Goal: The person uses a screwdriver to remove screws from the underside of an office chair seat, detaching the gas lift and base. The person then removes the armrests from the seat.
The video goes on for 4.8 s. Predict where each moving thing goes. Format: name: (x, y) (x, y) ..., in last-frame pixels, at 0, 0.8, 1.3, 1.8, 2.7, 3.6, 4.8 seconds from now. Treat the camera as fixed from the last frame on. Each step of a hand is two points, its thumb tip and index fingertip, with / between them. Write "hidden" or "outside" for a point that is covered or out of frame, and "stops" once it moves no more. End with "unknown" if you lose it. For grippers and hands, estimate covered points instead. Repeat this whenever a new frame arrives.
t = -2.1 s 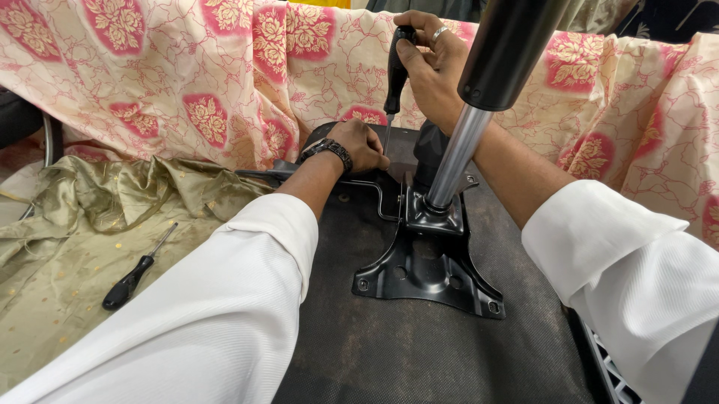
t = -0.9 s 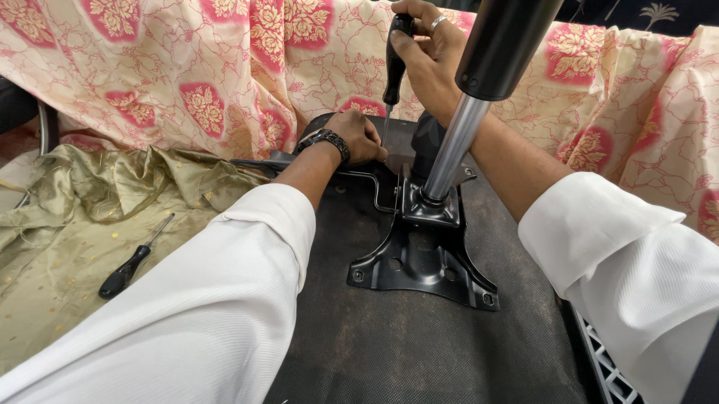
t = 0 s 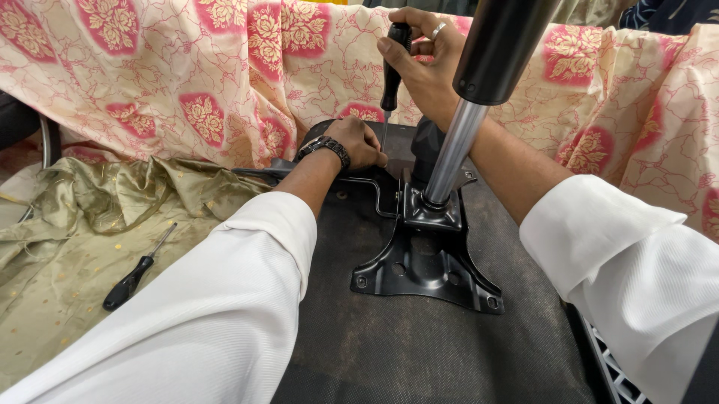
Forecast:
right hand: (387, 45)/(397, 20) (393, 41)/(400, 21) (391, 37)/(401, 18) (395, 34)/(400, 17) (398, 37)/(406, 16) (393, 40)/(402, 18) (403, 45)/(408, 9)

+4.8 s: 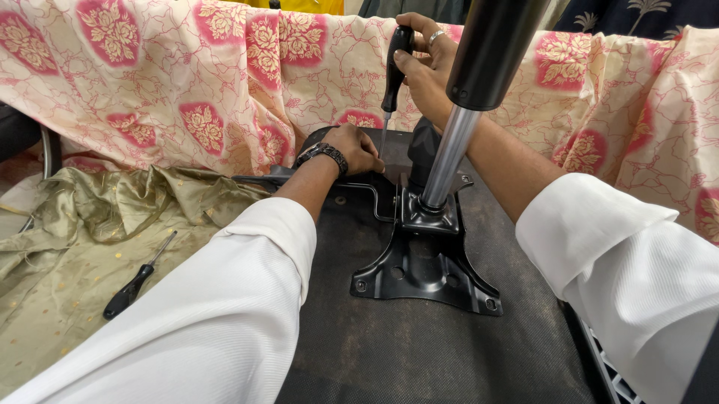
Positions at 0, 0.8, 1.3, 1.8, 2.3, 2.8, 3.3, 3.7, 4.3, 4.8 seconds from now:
right hand: (396, 52)/(401, 18) (402, 41)/(404, 15) (404, 39)/(406, 18) (398, 43)/(408, 26) (395, 46)/(407, 27) (405, 33)/(405, 23) (413, 41)/(410, 20) (404, 42)/(406, 17) (406, 42)/(405, 19) (401, 47)/(406, 18)

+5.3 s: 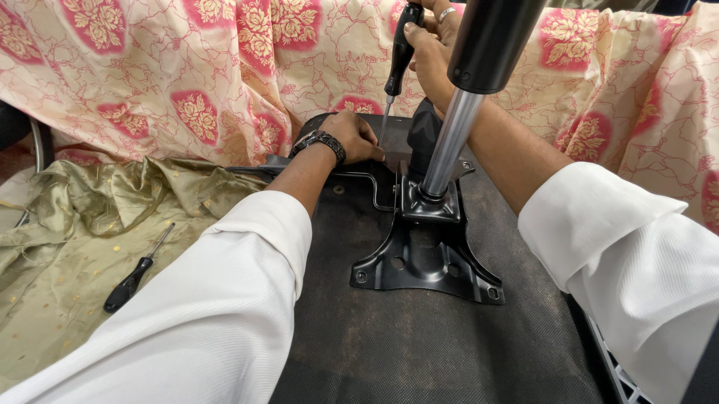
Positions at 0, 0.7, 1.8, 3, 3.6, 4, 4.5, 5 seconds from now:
right hand: (411, 29)/(412, 8) (390, 32)/(401, 7) (405, 22)/outside (412, 26)/(412, 1) (404, 24)/(408, 2) (410, 20)/outside (409, 18)/outside (402, 23)/(411, 9)

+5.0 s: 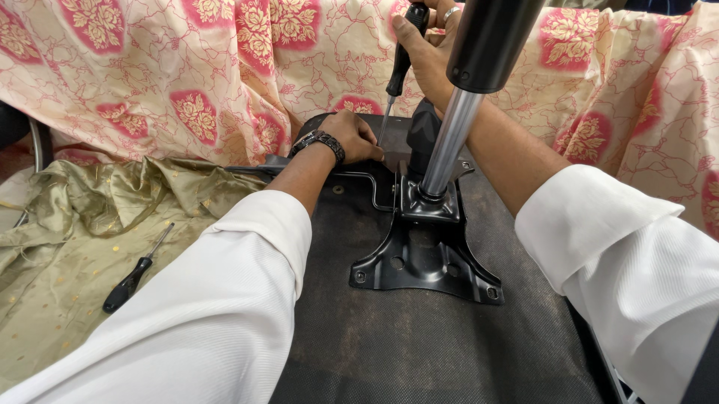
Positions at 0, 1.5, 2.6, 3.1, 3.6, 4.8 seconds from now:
right hand: (401, 22)/(410, 8) (393, 22)/(406, 4) (381, 26)/outside (390, 21)/outside (400, 16)/outside (391, 24)/outside

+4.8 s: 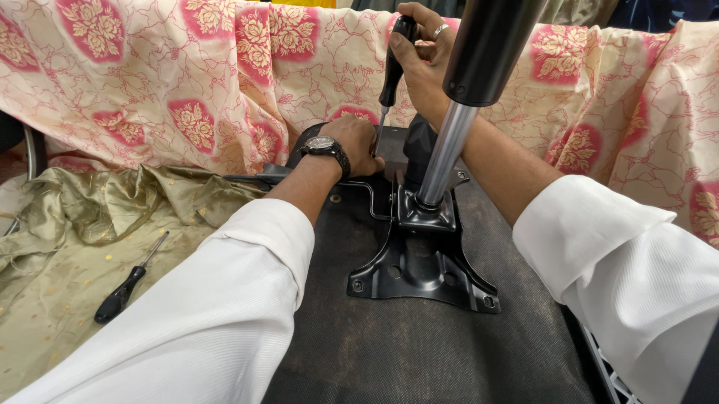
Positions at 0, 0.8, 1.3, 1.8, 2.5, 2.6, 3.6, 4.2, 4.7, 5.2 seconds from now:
right hand: (390, 37)/(401, 7) (398, 34)/(402, 11) (393, 35)/(400, 19) (398, 32)/(400, 5) (404, 32)/(401, 6) (387, 38)/(395, 14) (400, 36)/(403, 8) (399, 27)/(405, 4) (388, 46)/(401, 13) (399, 36)/(399, 7)

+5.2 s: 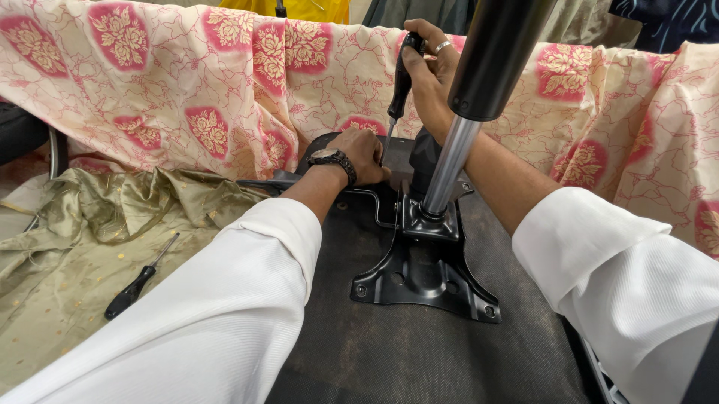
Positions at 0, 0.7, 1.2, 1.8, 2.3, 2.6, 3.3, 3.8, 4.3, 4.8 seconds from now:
black-handled screwdriver: (398, 102) (395, 102) (394, 105) (413, 93) (388, 100) (393, 91) (389, 87) (385, 94) stops
small metal screw: hidden hidden hidden (361, 138) (341, 134) (329, 131) (257, 190) (208, 230) (199, 268) (193, 296)
left hand: (387, 175)/(373, 167) (386, 174)/(373, 167) (384, 164)/(373, 162) (377, 158)/(369, 159) (371, 141)/(372, 135) (346, 133)/(342, 126) (229, 127)/(214, 123) (215, 234)/(209, 229) (219, 305)/(214, 308) (195, 303)/(188, 300)
right hand: (407, 52)/(408, 24) (390, 61)/(406, 26) (396, 58)/(410, 30) (451, 44)/(467, 34) (416, 44)/(432, 46) (432, 39)/(436, 42) (422, 41)/(432, 55) (417, 45)/(446, 46) (414, 49)/(437, 48) (414, 49)/(437, 51)

